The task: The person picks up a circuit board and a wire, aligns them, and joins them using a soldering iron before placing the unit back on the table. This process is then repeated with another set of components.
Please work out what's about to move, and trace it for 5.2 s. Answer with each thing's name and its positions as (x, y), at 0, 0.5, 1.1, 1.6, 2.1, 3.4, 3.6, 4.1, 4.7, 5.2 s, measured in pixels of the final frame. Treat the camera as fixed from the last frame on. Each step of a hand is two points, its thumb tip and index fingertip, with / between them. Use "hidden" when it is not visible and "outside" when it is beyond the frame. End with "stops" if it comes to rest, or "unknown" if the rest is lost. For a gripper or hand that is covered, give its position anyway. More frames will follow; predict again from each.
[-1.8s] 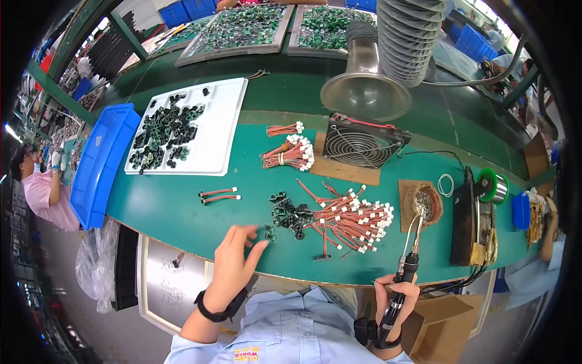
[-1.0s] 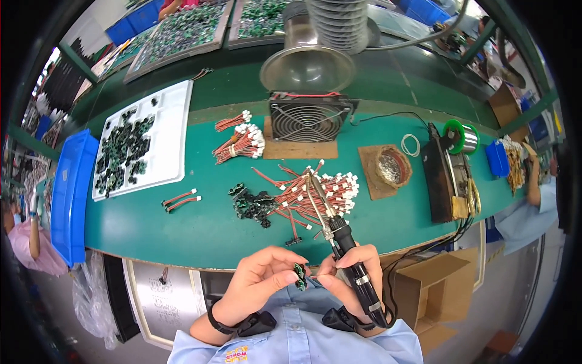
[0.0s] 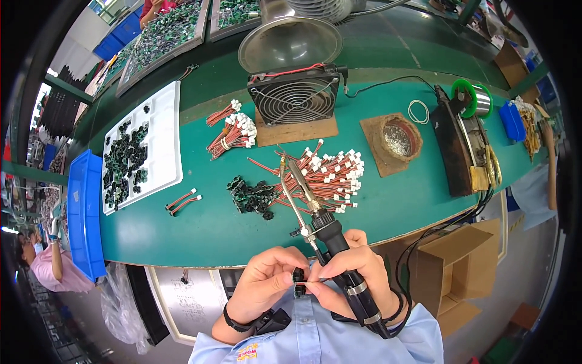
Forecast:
soldering iron: (331, 233) (336, 233) (339, 228) (341, 228) (340, 228) (313, 234) (312, 239) (342, 235) (308, 288) (310, 288)
small green circuit board: (298, 281) (304, 280) (310, 276) (312, 276) hidden (283, 282) (274, 295) (255, 275) (241, 246) (245, 247)
red-black wire with white plug: (305, 283) (310, 281) (318, 276) (320, 276) (320, 276) (300, 277) (297, 287) (283, 255) (256, 225) (261, 226)
left hand: (286, 277)/(301, 265) (293, 278)/(305, 264) (299, 274)/(309, 261) (301, 273)/(311, 261) unknown
right hand: (308, 283)/(323, 273) (317, 281)/(328, 270) (319, 277)/(337, 264) (321, 277)/(339, 265) (321, 276)/(338, 263) (296, 284)/(303, 268) (288, 296)/(301, 270) (293, 288)/(322, 251) (304, 308)/(306, 294) (304, 308)/(306, 292)

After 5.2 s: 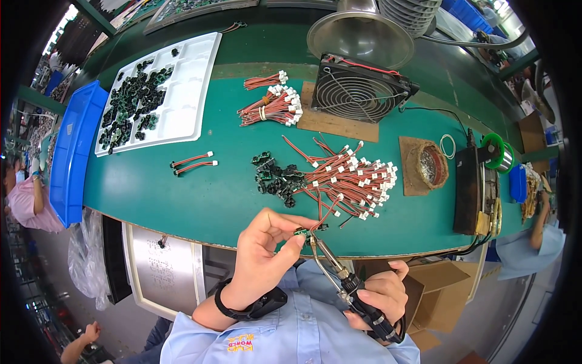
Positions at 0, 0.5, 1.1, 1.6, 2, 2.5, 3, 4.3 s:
soldering iron: (355, 289) (357, 289) (354, 290) (360, 293) (442, 250) (394, 234) (358, 216) (402, 247)
small green circuit board: (303, 235) (305, 236) (305, 236) (310, 236) (310, 250) (266, 239) (257, 242) (282, 220)
red-black wire with white plug: (326, 215) (329, 212) (330, 211) (333, 212) (346, 230) (299, 214) (284, 220) (312, 214)
left hand: (302, 239)/(293, 230) (304, 240)/(296, 231) (306, 240)/(297, 231) (311, 241)/(303, 232) (306, 248)/(297, 239) (264, 237)/(257, 233) (249, 241)/(243, 236) (318, 271)/(319, 258)
right hand: (340, 310)/(354, 294) (343, 309)/(358, 292) (342, 309)/(356, 295) (349, 312)/(363, 295) (423, 259)/(444, 245) (375, 243)/(382, 231) (355, 236)/(349, 225) (361, 289)/(393, 268)

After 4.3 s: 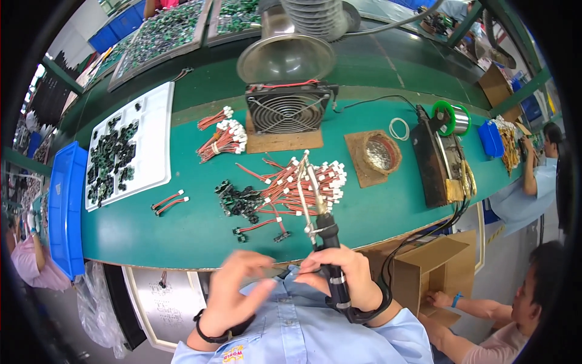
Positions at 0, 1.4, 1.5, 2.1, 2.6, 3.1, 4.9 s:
soldering iron: (328, 237) (366, 249) (349, 251) (354, 249) (348, 233) (327, 219) (314, 230)
small green circuit board: (240, 234) (240, 234) (240, 234) (240, 234) (240, 234) (240, 241) (275, 263)
red-black wire with white plug: (261, 224) (261, 224) (261, 224) (261, 224) (261, 224) (255, 222) (289, 257)
red-black wire with white plug: (303, 272) hidden hidden hidden (316, 263) (301, 249) (314, 246)
left hand: (260, 268)/(257, 257) (333, 279)/(331, 280) (331, 273)/(332, 277) (342, 280)/(342, 272) (236, 258)/(234, 249) (239, 246)/(230, 237) (267, 259)/(276, 246)
right hand: (301, 279)/(318, 255) (364, 280)/(365, 264) (359, 281)/(354, 270) (361, 282)/(354, 272) (315, 269)/(332, 251) (302, 254)/(320, 234) (288, 275)/(305, 255)

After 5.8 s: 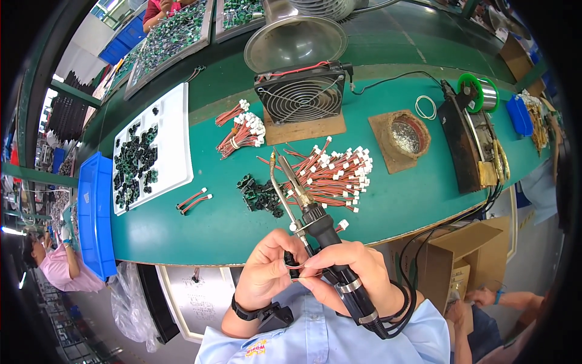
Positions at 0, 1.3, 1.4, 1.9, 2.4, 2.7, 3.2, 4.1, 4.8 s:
soldering iron: (325, 233) (325, 271) (311, 283) (306, 285) (309, 290) (309, 290) (310, 292) (410, 223) (319, 257)
small green circuit board: (291, 265) (250, 234) (249, 234) (254, 236) (259, 239) (261, 240) (261, 241) (255, 264) (210, 277)
red-black wire with white plug: (303, 265) (251, 212) (249, 212) (254, 214) (260, 216) (260, 217) (259, 217) (271, 240) (217, 255)
red-black wire with white plug: (327, 244) (284, 213) (283, 213) (287, 216) (292, 218) (292, 218) (291, 218) (308, 251) (249, 265)
left hand: (284, 264)/(289, 251) (236, 241)/(232, 234) (234, 240)/(228, 234) unknown
right hand: (302, 281)/(314, 260) (310, 303)/(332, 268) (303, 311)/(314, 283) (303, 311)/(309, 289) (305, 314)/(313, 291) (307, 314)/(313, 292) (307, 317)/(314, 294) (395, 216)/(409, 196) (302, 275)/(300, 273)

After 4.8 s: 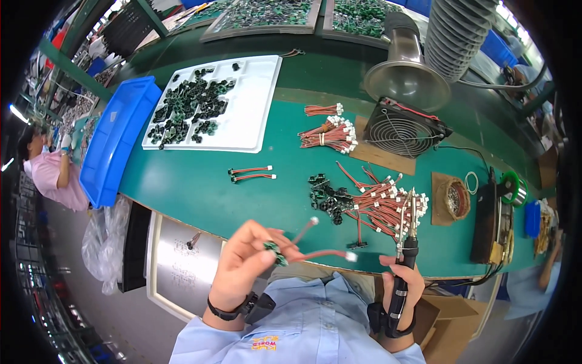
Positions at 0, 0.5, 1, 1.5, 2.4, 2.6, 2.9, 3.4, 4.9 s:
soldering iron: (407, 258) (403, 265) (392, 244) (409, 235) (376, 210) (358, 203) (377, 220) (428, 230) (428, 228)
small green circuit board: (276, 254) (289, 276) (218, 210) (218, 196) stops
red-black wire with white plug: (301, 234) (318, 263) (239, 199) (230, 182) stops
red-black wire with white plug: (322, 253) (336, 287) (243, 205) (234, 185) stops
small circuit board with attached wire: (356, 244) (356, 244) (356, 244) (356, 244) (308, 253) (302, 257) (305, 249) (358, 251) (353, 258)
red-black wire with white plug: hidden hidden hidden hidden hidden hidden (355, 236) (404, 260) (425, 242)
left hand: (266, 249)/(265, 241) (272, 280)/(273, 270) (225, 206)/(225, 204) (342, 250)/(346, 235) (328, 250)/(329, 243) (313, 251)/(314, 245) (310, 251)/(312, 242) (389, 248)/(385, 241) (394, 240)/(392, 247)
right hand: (382, 272)/(390, 268) (380, 279)/(388, 275) (374, 257)/(382, 250) (388, 247)/(396, 240) (374, 230)/(372, 218) (358, 224)/(354, 209) (351, 242)/(365, 230) (402, 262)/(424, 243) (403, 265)/(428, 248)

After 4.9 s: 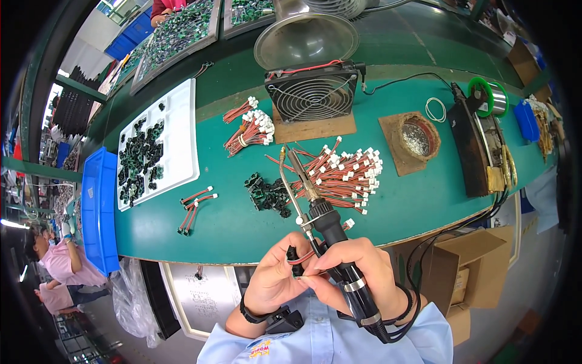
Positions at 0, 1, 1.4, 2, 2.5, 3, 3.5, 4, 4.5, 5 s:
soldering iron: (330, 227) (332, 226) (332, 223) (335, 221) (341, 219) (345, 223) (349, 226) (351, 227) (347, 230) (348, 234)
small circuit board with attached wire: (295, 261) (296, 261) (299, 260) (301, 261) (301, 261) (305, 263) stops
red-black wire with white plug: (328, 248) (330, 242) (332, 239) (336, 239) (341, 236) (351, 238) (355, 239) (360, 233) (362, 233) (366, 235)
left hand: (286, 253)/(302, 255) (289, 255)/(306, 252) (291, 254)/(306, 250) (294, 258)/(307, 251) (301, 255)/(309, 250) (305, 259)/(315, 252) (306, 262)/(313, 253) (313, 261)/(315, 254) (310, 260)/(314, 248) (307, 263)/(321, 235)
right hand: (305, 281)/(324, 260) (309, 278)/(327, 257) (311, 277)/(328, 254) (315, 276)/(332, 252) (321, 276)/(338, 251) (328, 276)/(343, 258) (332, 278)/(347, 264) (343, 281)/(350, 260) (337, 281)/(349, 266) (344, 283)/(348, 268)

